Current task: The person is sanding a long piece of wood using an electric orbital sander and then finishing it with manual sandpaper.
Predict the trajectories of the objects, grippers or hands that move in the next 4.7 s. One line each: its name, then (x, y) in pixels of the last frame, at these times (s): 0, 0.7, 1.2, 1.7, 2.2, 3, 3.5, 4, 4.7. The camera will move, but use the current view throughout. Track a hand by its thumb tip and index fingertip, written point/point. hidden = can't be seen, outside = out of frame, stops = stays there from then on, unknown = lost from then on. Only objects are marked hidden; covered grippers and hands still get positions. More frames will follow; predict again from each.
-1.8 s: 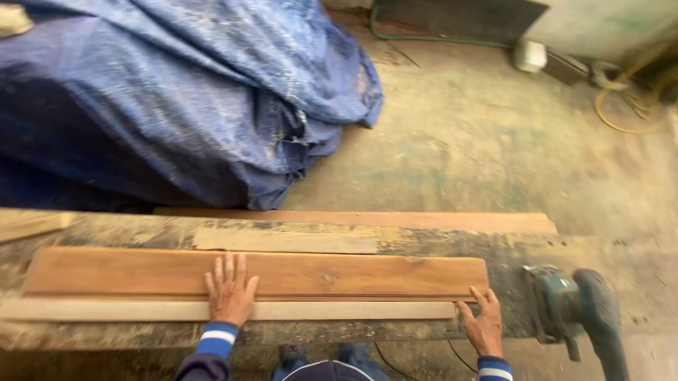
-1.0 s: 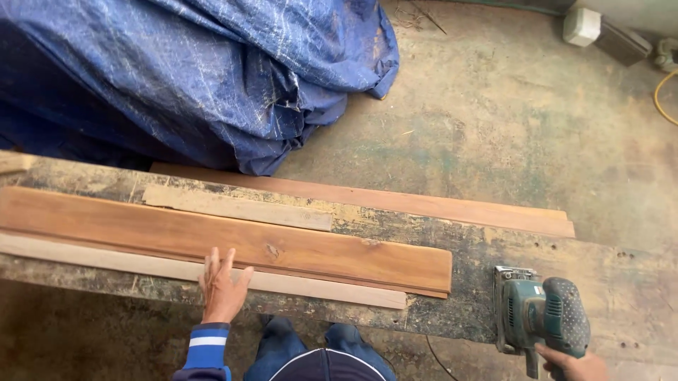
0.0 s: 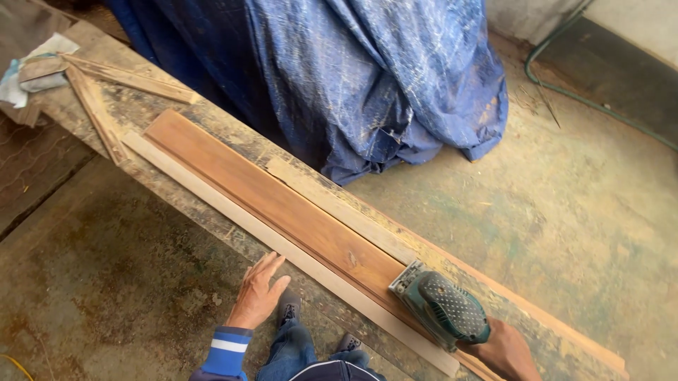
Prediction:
green electric orbital sander: (441, 307) (338, 242) (458, 307) (511, 349) (425, 299) (475, 330) (490, 342) (491, 336) (341, 246)
left hand: (287, 278)/(280, 256) (331, 212)/(326, 205) (467, 276)/(446, 271) (522, 314)/(498, 316) (420, 262)/(412, 266) (477, 294)/(457, 303) (487, 310)/(480, 311) (496, 296)/(484, 304) (342, 207)/(334, 221)
right hand: (460, 343)/(474, 333) (349, 270)/(362, 256) (459, 333)/(477, 329) outside/(532, 375) (432, 325)/(441, 307) (475, 358)/(488, 344) (494, 370)/(507, 351) (508, 352)/(511, 337) (352, 271)/(369, 253)

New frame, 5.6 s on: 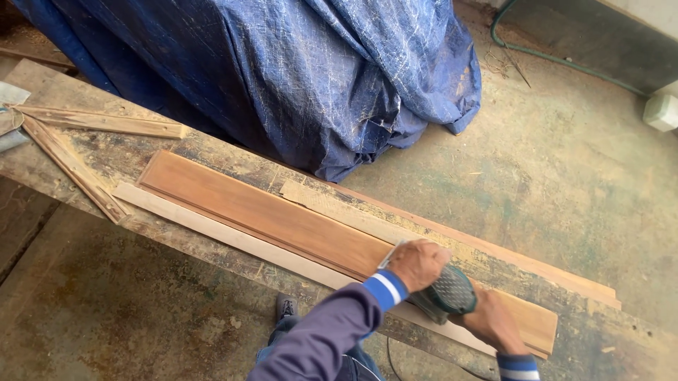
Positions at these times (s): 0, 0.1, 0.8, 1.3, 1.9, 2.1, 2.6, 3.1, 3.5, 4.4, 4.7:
green electric orbital sander: (441, 289) (455, 294) (367, 251) (318, 228) (383, 255) (355, 235) (310, 209) (388, 250) (449, 284) (297, 221) (211, 175)
left hand: (445, 251)/(432, 262) (458, 256)/(444, 267) (357, 207)/(349, 227) (302, 181)/(302, 201) (368, 210)/(364, 230) (338, 188)/(335, 209) (291, 166)/(292, 182) (376, 205)/(371, 223) (438, 244)/(434, 253) (283, 175)/(284, 191) (193, 133)/(196, 154)
right hand: (450, 315)/(460, 306) (459, 318)/(472, 310) (377, 275)/(393, 267) (330, 252)/(346, 240) (398, 281)/(410, 272) (371, 258)/(384, 247) (325, 233)/(340, 218) (403, 275)/(415, 263) (465, 311)/(470, 286) (310, 244)/(324, 227) (220, 196)/(239, 180)

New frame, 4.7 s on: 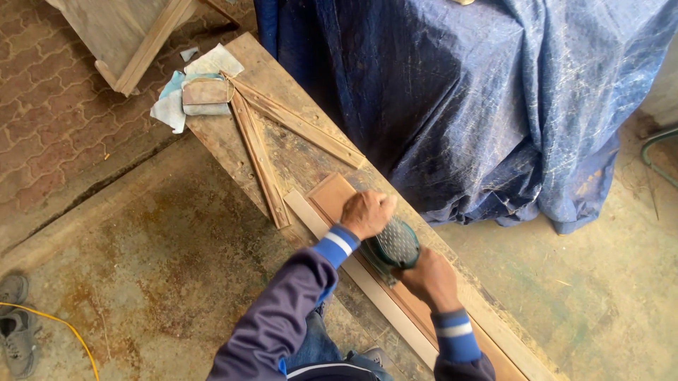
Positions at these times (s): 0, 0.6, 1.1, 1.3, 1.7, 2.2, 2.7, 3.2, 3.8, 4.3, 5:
green electric orbital sander: (389, 242) (375, 215) (473, 327) outside outside (442, 311) (343, 203) (356, 219) (461, 328) (448, 307) (344, 173)
left hand: (392, 197)/(381, 213) (378, 166)/(368, 185) (485, 277)/(472, 294) (539, 340)/(524, 359) (545, 355)/(533, 364) (448, 261)/(441, 278) (340, 155)/(336, 173) (354, 172)/(345, 190) (465, 282)/(457, 299) (451, 257)/(444, 275) (343, 122)/(343, 139)
right hand: (392, 269)/(410, 257) (377, 242)/(393, 234) (475, 357)/(485, 351) outside outside (447, 340)/(462, 327) (349, 227)/(363, 223) (361, 244)/(373, 238) (473, 356)/(487, 331) (456, 336)/(470, 325) (349, 196)/(362, 185)

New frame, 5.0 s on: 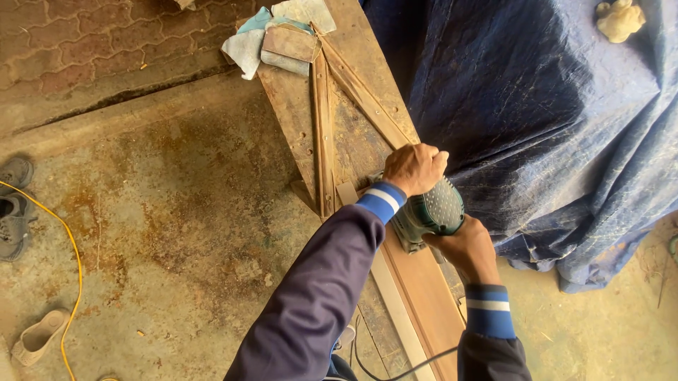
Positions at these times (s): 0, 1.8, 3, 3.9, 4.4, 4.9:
green electric orbital sander: (427, 207) outside (417, 238) outside (475, 357) (414, 216)
left hand: (446, 152)/(434, 168) outside (436, 183)/(423, 196) outside (502, 315)/(483, 326) (431, 163)/(416, 183)
right hand: (428, 237)/(442, 226) outside (415, 268)/(430, 259) outside outside (414, 247)/(429, 238)

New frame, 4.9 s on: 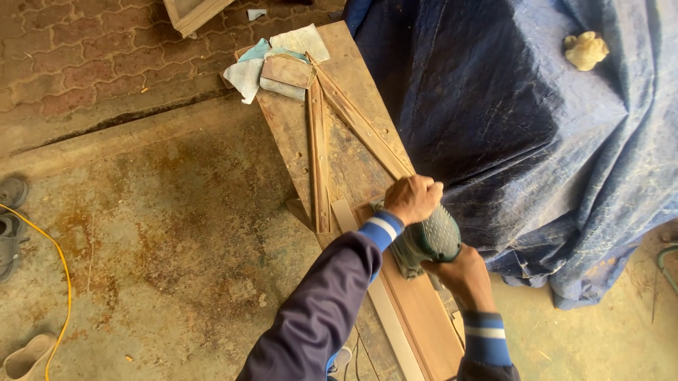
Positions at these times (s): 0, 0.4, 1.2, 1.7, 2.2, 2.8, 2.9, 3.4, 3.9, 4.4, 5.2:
green electric orbital sander: (426, 235) (401, 209) (461, 324) outside outside (410, 245) (406, 227) (454, 288) outside outside (459, 366)
left hand: (441, 185)/(426, 203) (412, 158)/(399, 177) (488, 276)/(471, 286) outside (516, 379)/outside (427, 196)/(410, 213) (423, 180)/(407, 196) (483, 239)/(466, 251) outside outside (491, 321)/(472, 331)
right hand: (426, 264)/(440, 256) (402, 237)/(416, 231) (456, 355)/(471, 350) outside unknown

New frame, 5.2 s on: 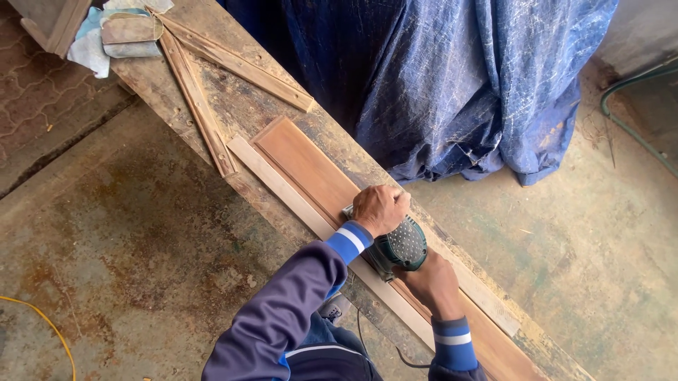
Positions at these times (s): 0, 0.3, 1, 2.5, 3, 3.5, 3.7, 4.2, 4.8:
green electric orbital sander: (394, 244) (417, 264) (485, 314) (331, 164) (426, 266) (458, 298) (434, 268) (333, 152) (271, 145)
left hand: (406, 194)/(395, 210) (429, 214)/(417, 229) (510, 274)/(498, 282) (330, 110)/(325, 129) (435, 215)/(427, 231) (477, 253)/(466, 266) (447, 217)/(438, 231) (332, 96)/(328, 118) (258, 99)/(261, 114)
right hand: (395, 271)/(411, 259) (417, 290)/(431, 285) (481, 344)/(486, 325) (334, 190)/(348, 181) (428, 294)/(442, 294) (458, 328)/(470, 326) (435, 295)/(449, 296) (340, 178)/(359, 170) (280, 175)/(297, 167)

